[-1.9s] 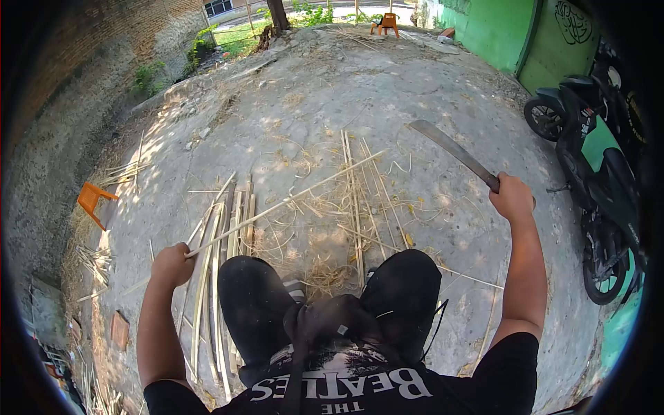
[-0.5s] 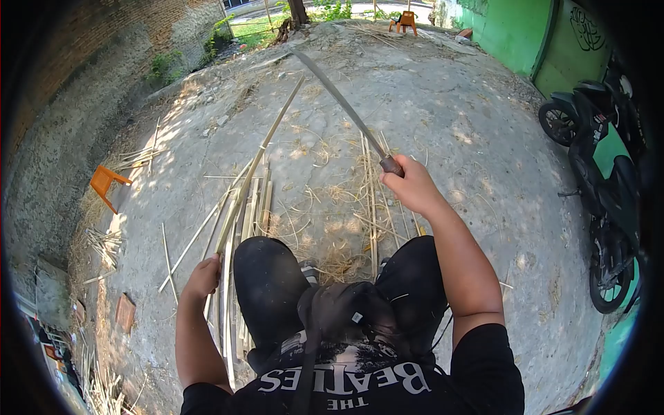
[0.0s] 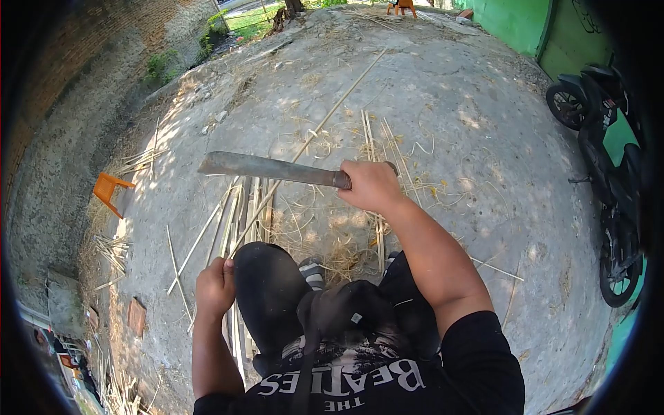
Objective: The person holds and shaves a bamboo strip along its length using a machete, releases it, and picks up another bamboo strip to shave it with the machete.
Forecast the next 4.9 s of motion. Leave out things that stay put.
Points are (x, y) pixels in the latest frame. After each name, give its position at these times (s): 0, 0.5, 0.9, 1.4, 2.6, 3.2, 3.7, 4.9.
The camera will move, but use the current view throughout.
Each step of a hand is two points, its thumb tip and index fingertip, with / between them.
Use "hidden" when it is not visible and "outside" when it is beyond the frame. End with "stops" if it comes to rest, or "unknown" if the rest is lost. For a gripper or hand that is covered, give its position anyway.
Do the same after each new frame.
machete: (290, 172) (364, 102) (289, 186) (283, 178) (296, 167) (292, 196) (295, 199) (315, 169)
long thin bamboo strip: (293, 162) (291, 174) (304, 157) (309, 169) (298, 169) (291, 192) (287, 208) (292, 202)
left hand: (230, 260)/(226, 272) (233, 280)/(230, 294) (248, 266)/(245, 282) (252, 273)/(249, 286) (245, 279)/(247, 285) (241, 299)/(244, 309) (237, 318)/(242, 327) (238, 319)/(239, 324)
right hand: (344, 191)/(349, 179) (382, 158)/(390, 158) (348, 201)/(351, 192) (338, 204)/(344, 198) (351, 197)/(352, 189) (348, 211)/(346, 205) (349, 216)/(350, 210) (363, 198)/(368, 194)

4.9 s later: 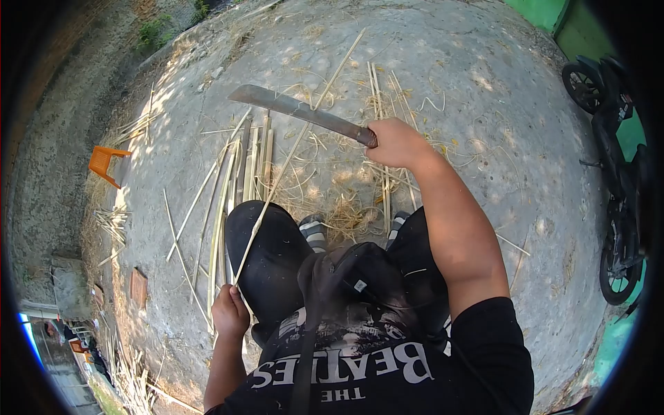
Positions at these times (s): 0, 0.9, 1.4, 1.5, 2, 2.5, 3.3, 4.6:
machete: (316, 117) (331, 92) (328, 89) (347, 83) (335, 92) (313, 137) (311, 134) (325, 107)
long thin bamboo strip: (290, 155) (291, 156) (284, 163) (286, 174) (285, 178) (290, 164) stops
left hand: (233, 288)/(235, 293) (230, 288)/(232, 290) (217, 300)/(221, 304) (217, 300)/(221, 306) (217, 308)/(220, 313) (221, 297)/(225, 304) (232, 292)/(229, 293) (233, 284)/(233, 296)
right hand: (371, 151)/(377, 146) (378, 135)/(381, 132) (382, 134)/(385, 130) (390, 132)/(393, 130) (388, 134)/(396, 132) (374, 149)/(379, 143) (372, 162)/(374, 155) (376, 146)/(378, 141)

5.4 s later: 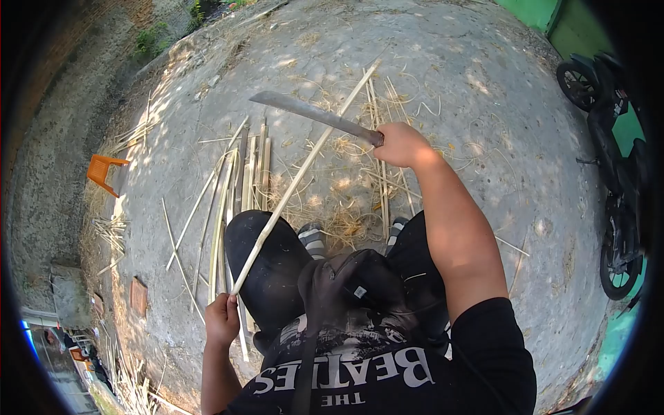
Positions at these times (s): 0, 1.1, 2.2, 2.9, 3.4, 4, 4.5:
machete: (330, 118) (359, 92) (324, 144) (413, 76) (288, 177) (280, 192) (302, 149)
long thin bamboo strip: (298, 177) (290, 190) (290, 192) (289, 176) (292, 173) (290, 172) (295, 183)
left hand: (232, 295)/(232, 306) (217, 309)/(223, 326) (202, 311)/(206, 330) (229, 304)/(228, 312) (238, 299)/(238, 308) stops
right hand: (381, 152)/(383, 146) (393, 134)/(395, 132) (387, 153)/(388, 144) (411, 120)/(417, 123) (357, 181)/(356, 174) (341, 196)/(340, 190) (354, 178)/(355, 174)

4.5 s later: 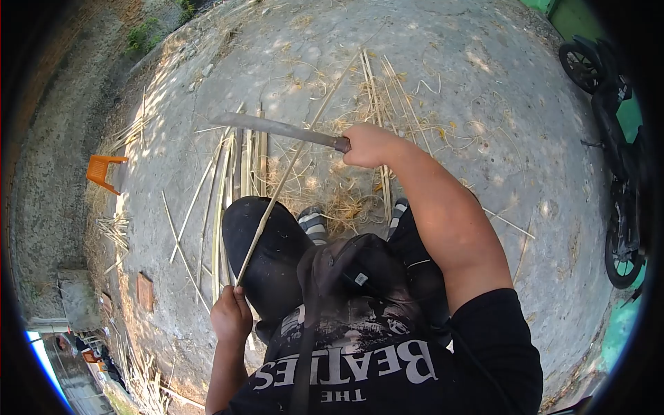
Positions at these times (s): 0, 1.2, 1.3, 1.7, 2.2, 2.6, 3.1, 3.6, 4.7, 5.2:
machete: (294, 132) (266, 198) (280, 148) (267, 203) (267, 195) (295, 123) (308, 102) (298, 125) (288, 160) (318, 103)
long thin bamboo strip: (289, 167) (286, 155) (281, 157) (293, 159) (292, 154) (289, 158) (292, 165) (283, 170) (282, 169) (280, 175)
left hand: (239, 288)/(237, 298) (242, 277)/(241, 288) (241, 279)/(240, 290) (241, 278)/(238, 288) (242, 276)/(240, 284) (241, 276)/(238, 285) (239, 285)/(237, 295) (229, 299)/(229, 310) (231, 299)/(232, 311) (219, 304)/(220, 316)
right hand: (350, 159)/(351, 155) (330, 186)/(328, 179) (344, 164)/(343, 158) (331, 187)/(326, 181) (332, 185)/(328, 179) (353, 146)/(354, 140) (363, 137)/(362, 132) (365, 143)/(360, 138) (354, 164)/(353, 158) (373, 132)/(375, 128)

